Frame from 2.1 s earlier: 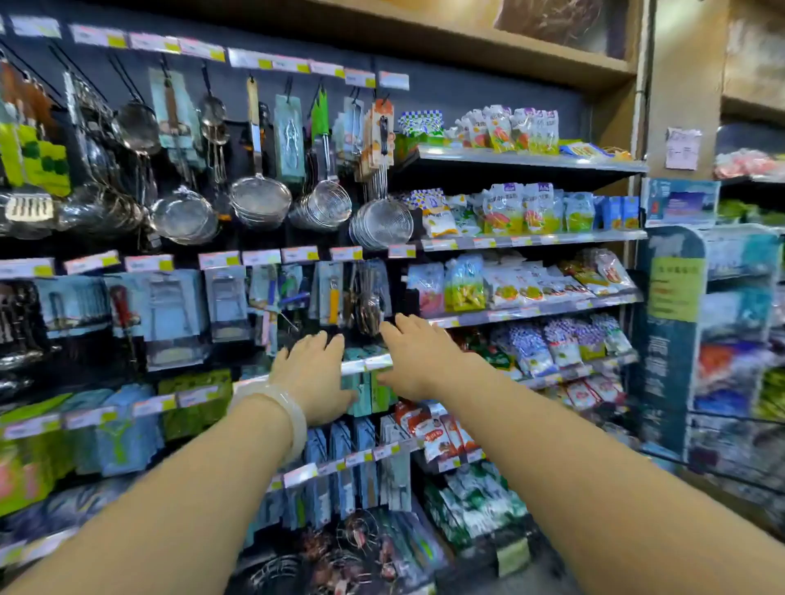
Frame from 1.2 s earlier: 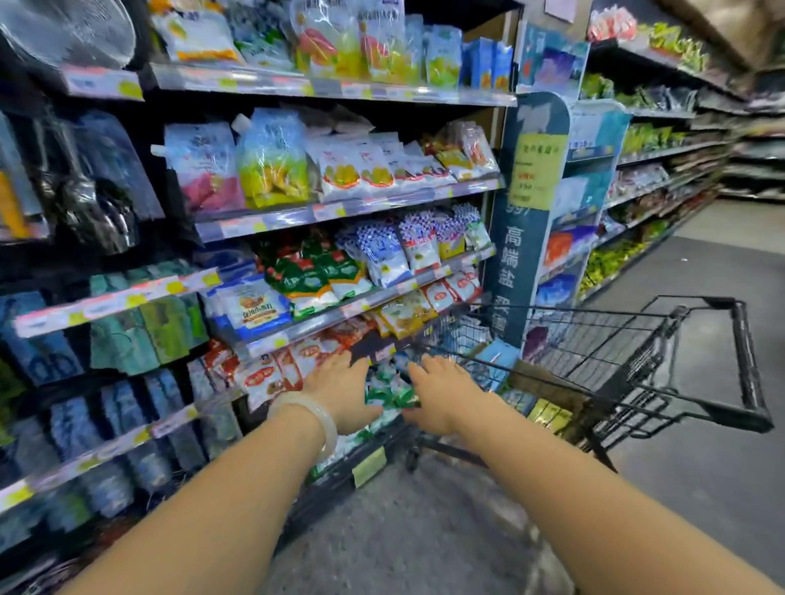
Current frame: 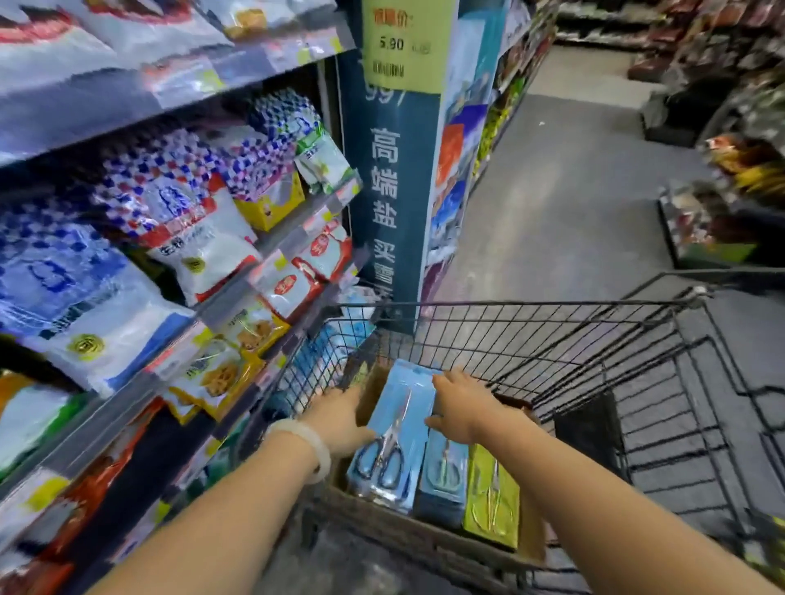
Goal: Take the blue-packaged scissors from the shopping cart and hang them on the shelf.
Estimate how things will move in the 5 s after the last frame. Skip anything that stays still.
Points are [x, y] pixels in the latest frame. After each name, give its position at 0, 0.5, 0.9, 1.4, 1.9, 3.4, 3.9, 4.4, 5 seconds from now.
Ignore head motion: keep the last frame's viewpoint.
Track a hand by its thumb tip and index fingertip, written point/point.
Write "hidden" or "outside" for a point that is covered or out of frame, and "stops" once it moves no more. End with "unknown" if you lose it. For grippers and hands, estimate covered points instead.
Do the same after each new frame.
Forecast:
blue-packaged scissors: [395, 432] [395, 432] [400, 423] [397, 426] [352, 405] [279, 402] outside hidden hidden
blue-packaged scissors: hidden hidden hidden hidden [397, 383] [339, 368] outside hidden hidden
left hand: [377, 427]/[359, 384] [390, 431]/[379, 423] [385, 434]/[374, 419] [386, 430]/[372, 424] [354, 418]/[351, 410] [288, 429]/[277, 410] outside unknown
right hand: [422, 418]/[433, 384] [424, 436]/[434, 420] [402, 445]/[420, 435] [394, 434]/[417, 438] [408, 418]/[420, 421] [361, 402]/[364, 376] outside unknown

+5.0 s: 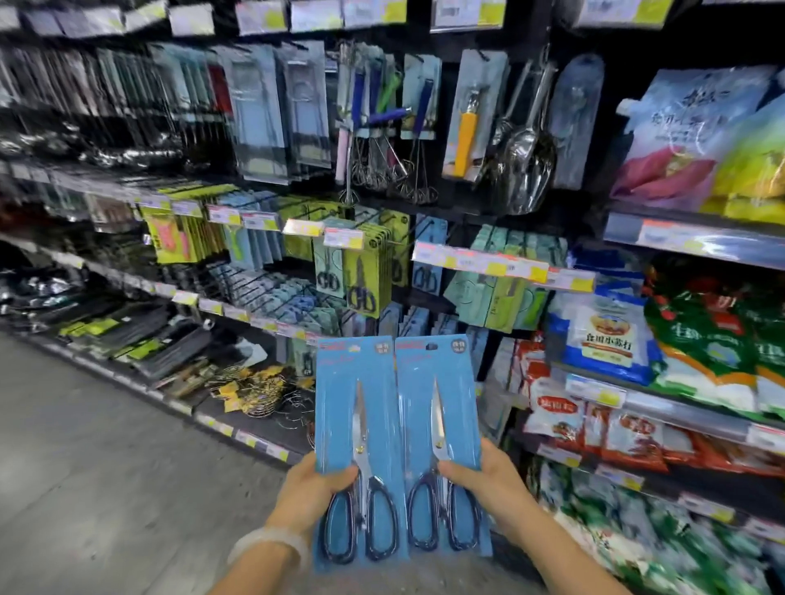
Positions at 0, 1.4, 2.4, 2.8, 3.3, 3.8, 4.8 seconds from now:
blue-packaged scissors: [359, 450] [312, 303] [354, 312] [367, 315] [365, 311] [374, 308] [395, 295]
blue-packaged scissors: [439, 444] [343, 270] [373, 225] [373, 225] [373, 225] [373, 225] hidden
left hand: [363, 473]/[356, 454] [309, 305]/[310, 307] [347, 318]/[351, 318] [361, 326]/[366, 324] [360, 322]/[364, 325] [369, 315]/[372, 320] [385, 299]/[382, 309]
right hand: [435, 465]/[440, 439] [366, 320]/[381, 318] [396, 286]/[387, 298] [396, 283]/[392, 285] [394, 269]/[393, 279] [405, 270]/[403, 270] [410, 295]/[414, 295]

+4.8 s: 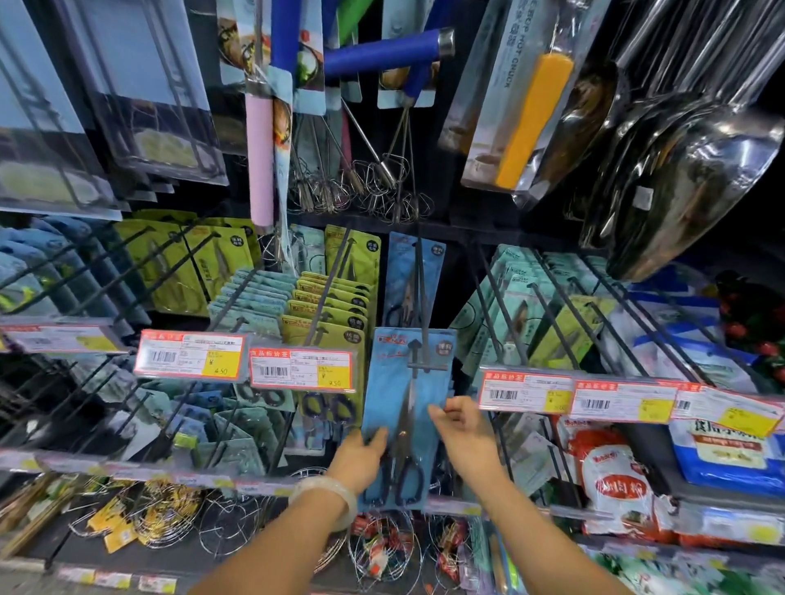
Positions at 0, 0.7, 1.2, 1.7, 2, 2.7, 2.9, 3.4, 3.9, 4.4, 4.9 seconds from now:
blue-packaged scissors: [406, 420] [405, 380] stops
left hand: [385, 423]/[374, 427] [408, 482]/[390, 450] outside/[574, 562] outside outside outside outside outside outside outside outside
right hand: [430, 409]/[441, 413] [433, 477]/[451, 465] outside outside unknown

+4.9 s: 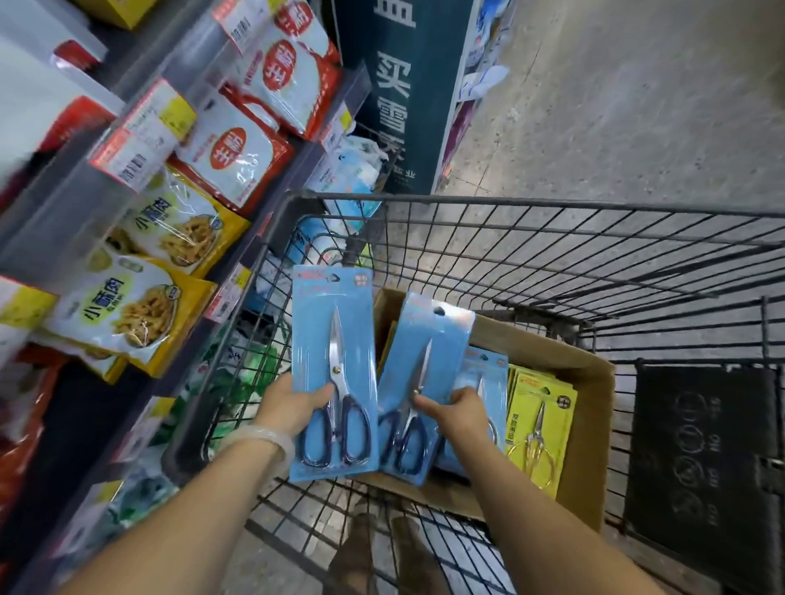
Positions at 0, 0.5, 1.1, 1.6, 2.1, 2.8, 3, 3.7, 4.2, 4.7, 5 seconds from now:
blue-packaged scissors: [335, 371] [308, 368] outside hidden hidden hidden hidden hidden hidden hidden hidden
blue-packaged scissors: [421, 386] [414, 362] outside hidden hidden hidden hidden hidden hidden hidden hidden
left hand: [336, 389]/[329, 381] [309, 395]/[305, 387] outside unknown
right hand: [408, 395]/[438, 401] [421, 369]/[422, 355] outside unknown

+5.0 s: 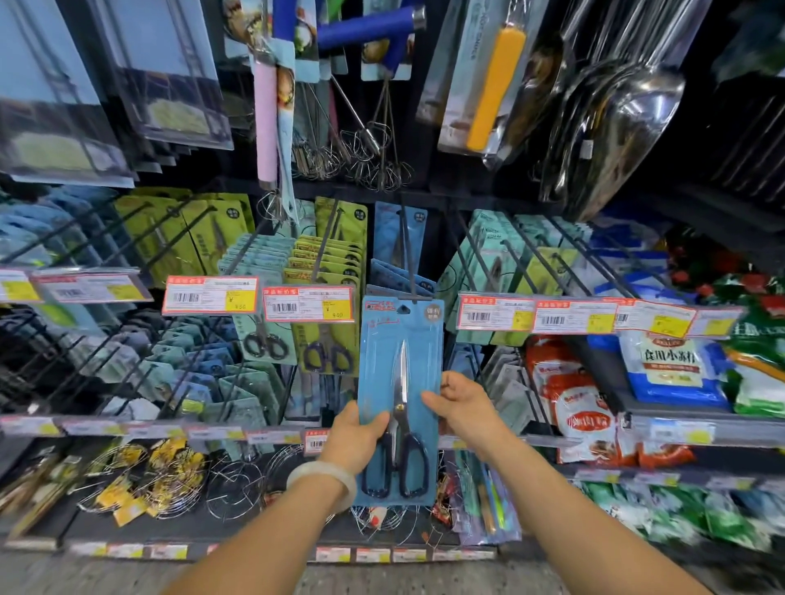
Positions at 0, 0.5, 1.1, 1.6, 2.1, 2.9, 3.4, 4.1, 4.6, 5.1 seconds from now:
blue-packaged scissors: [400, 400] [401, 375] [396, 340] stops
left hand: [388, 411]/[385, 406] [380, 380]/[375, 384] [391, 383]/[369, 377] [638, 553]/[632, 477] outside outside outside outside outside outside
right hand: [419, 393]/[421, 391] [419, 372]/[426, 378] [426, 372]/[448, 363] [671, 567]/[678, 512] outside outside outside outside outside outside

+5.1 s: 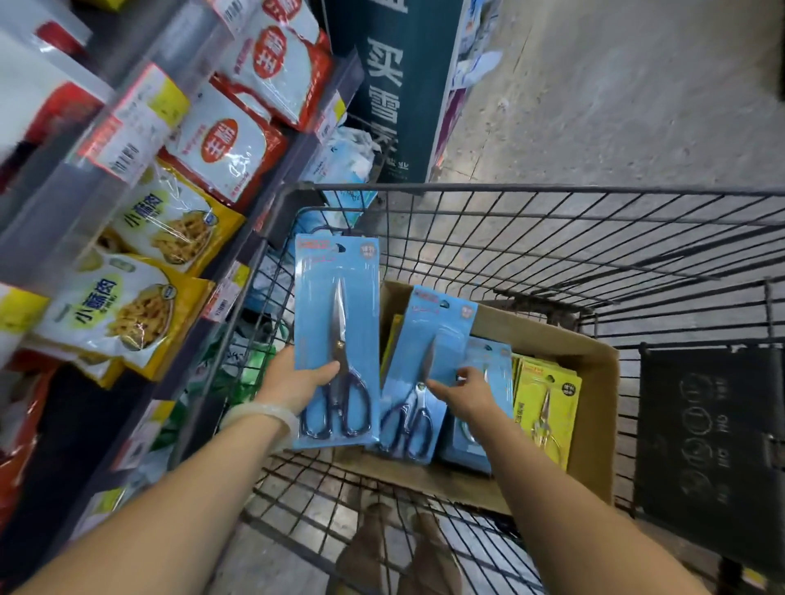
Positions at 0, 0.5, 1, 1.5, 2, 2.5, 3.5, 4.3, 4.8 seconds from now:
blue-packaged scissors: [337, 341] [340, 344] [319, 351] outside hidden hidden hidden hidden hidden
blue-packaged scissors: [424, 374] [411, 380] [461, 413] hidden hidden hidden hidden hidden hidden
left hand: [337, 368]/[332, 358] [335, 369]/[320, 357] [320, 387]/[303, 368] outside unknown
right hand: [424, 383]/[451, 376] [424, 398]/[427, 386] [478, 352]/[473, 339] outside unknown

